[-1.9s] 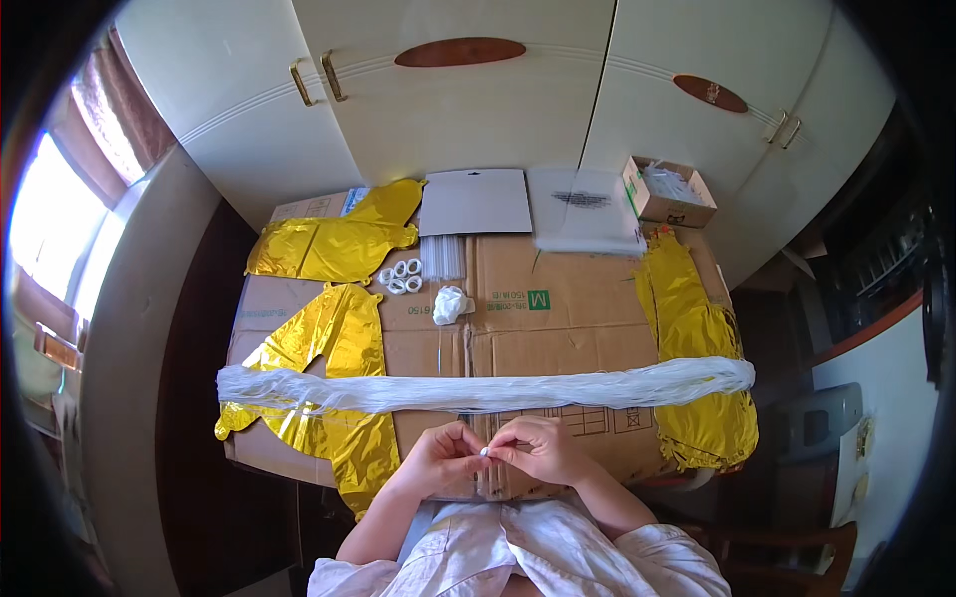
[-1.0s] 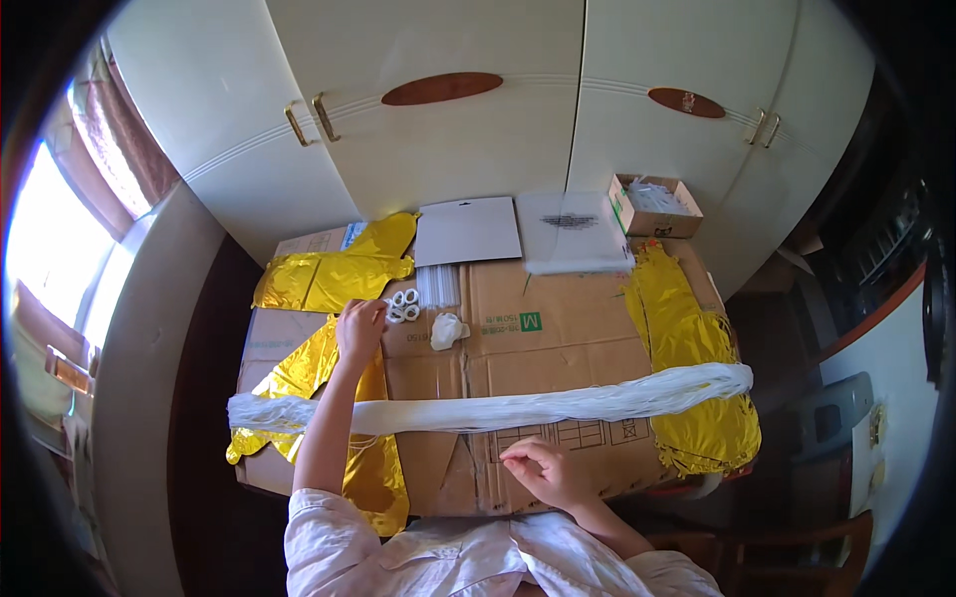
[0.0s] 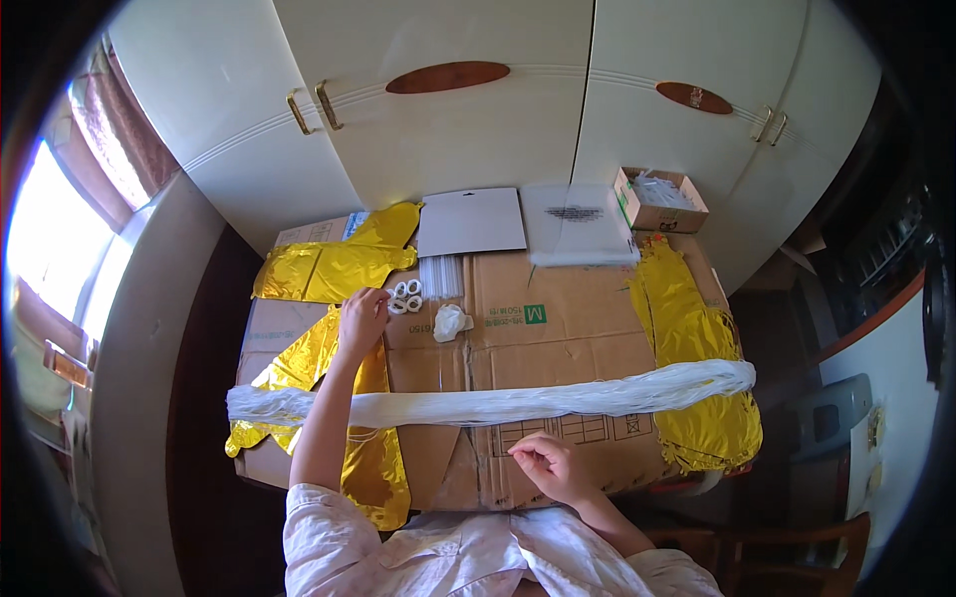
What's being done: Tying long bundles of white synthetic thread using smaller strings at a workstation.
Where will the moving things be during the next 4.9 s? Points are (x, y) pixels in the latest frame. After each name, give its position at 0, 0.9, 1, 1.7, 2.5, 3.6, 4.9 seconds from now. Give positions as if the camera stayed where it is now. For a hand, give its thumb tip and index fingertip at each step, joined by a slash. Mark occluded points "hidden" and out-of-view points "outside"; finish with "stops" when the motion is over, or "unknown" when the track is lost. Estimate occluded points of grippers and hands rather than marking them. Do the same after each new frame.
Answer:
left hand: (385, 303)/(385, 297) (391, 306)/(390, 285) (391, 307)/(390, 285) (419, 323)/(385, 291) (425, 391)/(415, 375) (468, 444)/(470, 415) (472, 443)/(473, 413)
right hand: (516, 456)/(515, 452) (516, 456)/(514, 452) (516, 457)/(514, 452) (519, 458)/(517, 453) (514, 409)/(513, 405) (485, 413)/(491, 410) (485, 411)/(485, 409)

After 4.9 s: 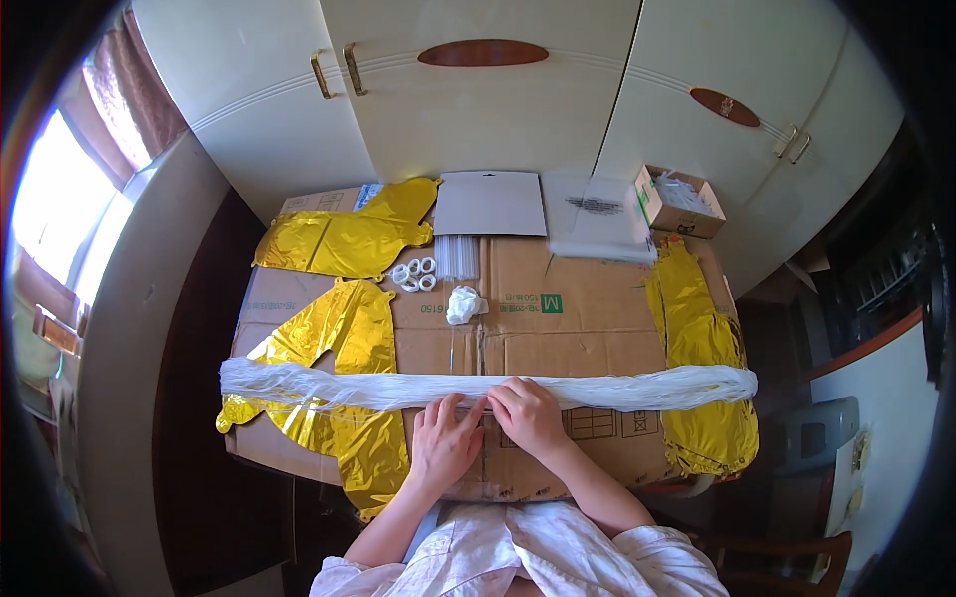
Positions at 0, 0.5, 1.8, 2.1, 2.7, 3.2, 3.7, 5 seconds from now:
length of white string: (487, 403) (490, 413) (477, 433) (481, 449) (461, 433) (468, 429) (494, 467) (505, 440)
left hand: (479, 431)/(484, 400) (478, 423)/(476, 411) (435, 425)/(440, 399) (418, 459)/(429, 463) (416, 442)/(427, 425) (461, 434)/(461, 423) (484, 467)/(487, 455) (501, 457)/(514, 448)
right hand: (495, 399)/(496, 397) (504, 414)/(508, 411) (540, 464)/(543, 460) (539, 455)/(541, 451) (521, 465)/(523, 461) (528, 483)/(527, 481) (536, 461)/(540, 458) (521, 479)/(523, 474)

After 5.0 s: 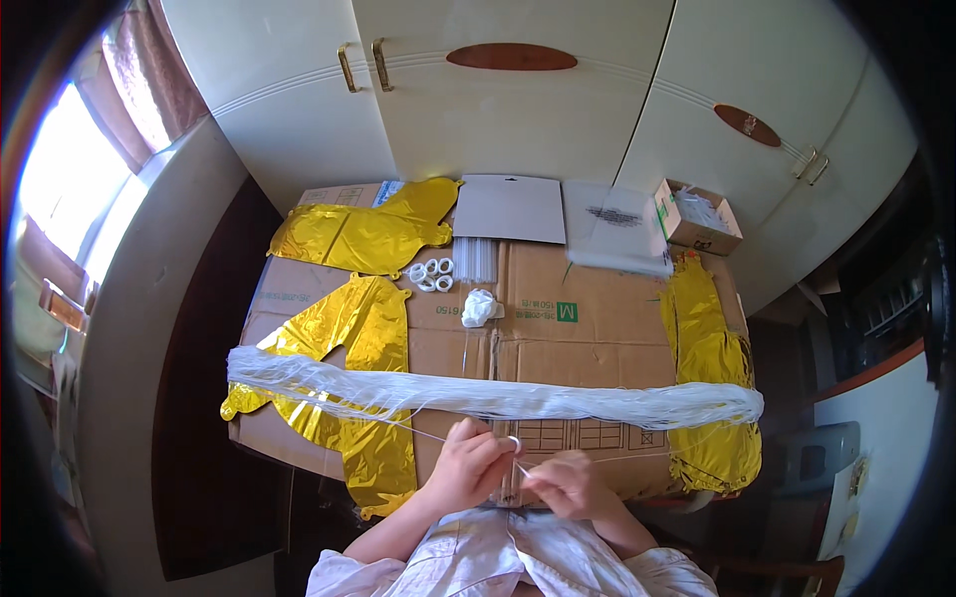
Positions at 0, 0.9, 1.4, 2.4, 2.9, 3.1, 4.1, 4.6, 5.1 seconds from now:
length of white string: (514, 446) (505, 445) (510, 482) (508, 432) (509, 449) (509, 454) (450, 385) (431, 272) hidden
left hand: (509, 464)/(522, 455) (504, 463)/(514, 457) (499, 493)/(517, 492) (503, 446)/(518, 424) (507, 462)/(515, 454) (507, 466)/(503, 446) (470, 385)/(472, 375) (430, 276)/(431, 273) (431, 283)/(435, 275)
right hand: (527, 487)/(530, 482) (514, 483)/(515, 480) (519, 462)/(522, 459) (519, 449)/(522, 444) (521, 453)/(510, 436) (519, 454)/(509, 444) (531, 436)/(533, 416) (524, 461)/(528, 447) (525, 467)/(526, 454)

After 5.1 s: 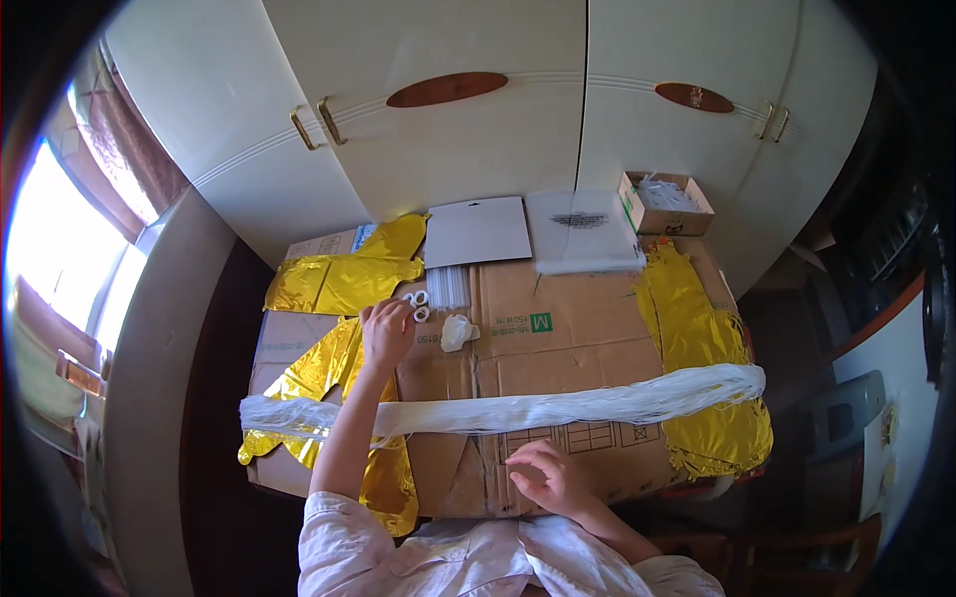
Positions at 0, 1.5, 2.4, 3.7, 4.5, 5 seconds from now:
length of white string: hidden hidden hidden (421, 428) (430, 436) (483, 446)
left hand: (409, 316)/(412, 308) outside outside (414, 430)/(410, 427) stops
right hand: (513, 476)/(512, 463) (516, 434)/(512, 427) (460, 426)/(463, 423) (435, 423)/(436, 423) (440, 440)/(441, 434) (547, 445)/(551, 435)

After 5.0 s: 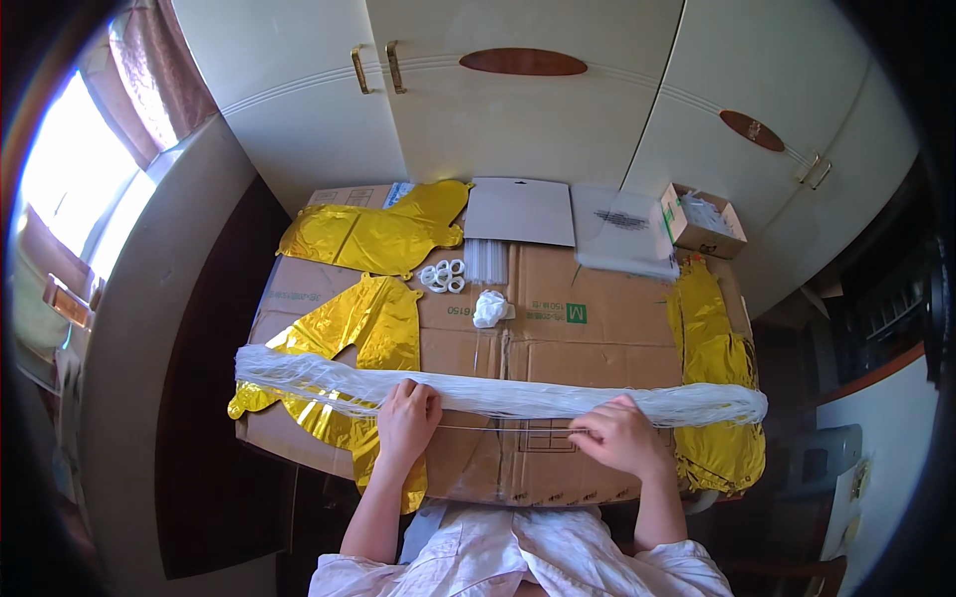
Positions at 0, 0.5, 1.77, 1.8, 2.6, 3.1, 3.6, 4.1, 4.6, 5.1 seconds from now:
length of white string: (505, 430) (545, 427) (522, 443) (522, 442) (486, 427) (481, 421) (492, 434) (513, 469) (517, 500) (527, 446)
left hand: (434, 398)/(429, 397) (539, 454)/(539, 441) (449, 428)/(437, 440) (449, 433)/(436, 448) (403, 393)/(419, 402) (442, 422)/(444, 382) (453, 415)/(460, 428) (489, 449)/(492, 451) (509, 497)/(515, 508) (522, 467)/(534, 459)
right hand: (573, 438)/(577, 428) (554, 428)/(553, 416) (630, 437)/(622, 450) (633, 433)/(625, 447) (563, 456)/(563, 454) (547, 469)/(546, 467) (543, 492)/(542, 490) (551, 483)/(546, 482) (549, 471)/(548, 468) (527, 499)/(530, 494)

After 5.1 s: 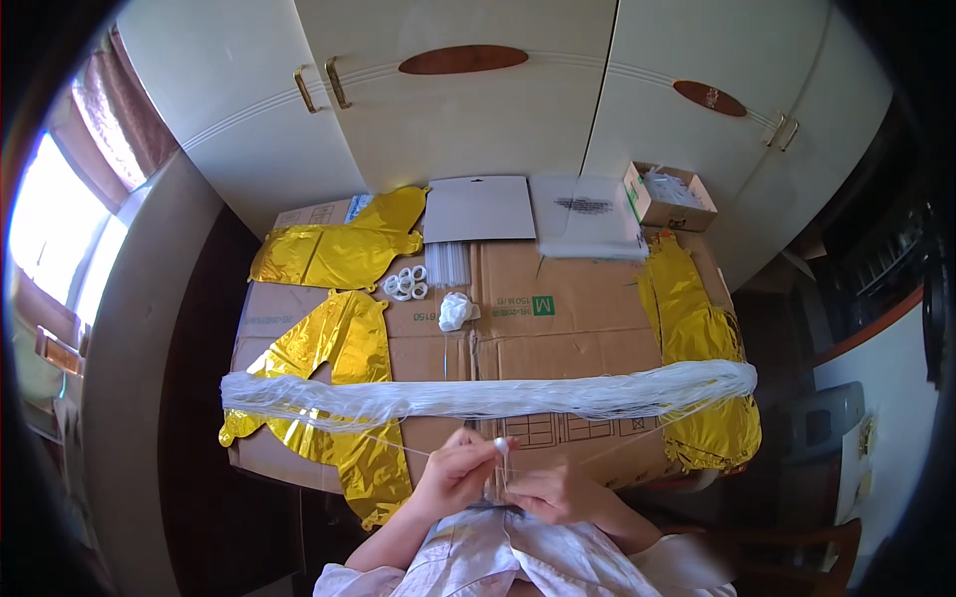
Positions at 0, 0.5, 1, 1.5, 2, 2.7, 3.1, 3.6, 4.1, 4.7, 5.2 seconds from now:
length of white string: (500, 446) (490, 484) (498, 443) (501, 464) (494, 442) (489, 429) (492, 435) (486, 436) (490, 445) (496, 455) (487, 451)
left hand: (497, 467)/(509, 458) (484, 482)/(499, 477) (491, 452)/(498, 440) (494, 473)/(509, 471) (486, 454)/(491, 442) (486, 445)/(496, 428) (489, 452)/(492, 439) (479, 443)/(489, 440) (486, 454)/(497, 452) (492, 463)/(503, 459) (482, 461)/(488, 454)
right hand: (508, 498)/(510, 493) (517, 453)/(516, 452) (513, 475)/(510, 473) (513, 448)/(509, 445) (508, 447)/(505, 444) (497, 448)/(500, 443) (495, 443)/(504, 441) (504, 456)/(492, 445) (502, 459)/(485, 452) (509, 458)/(496, 442) (495, 458)/(490, 446)

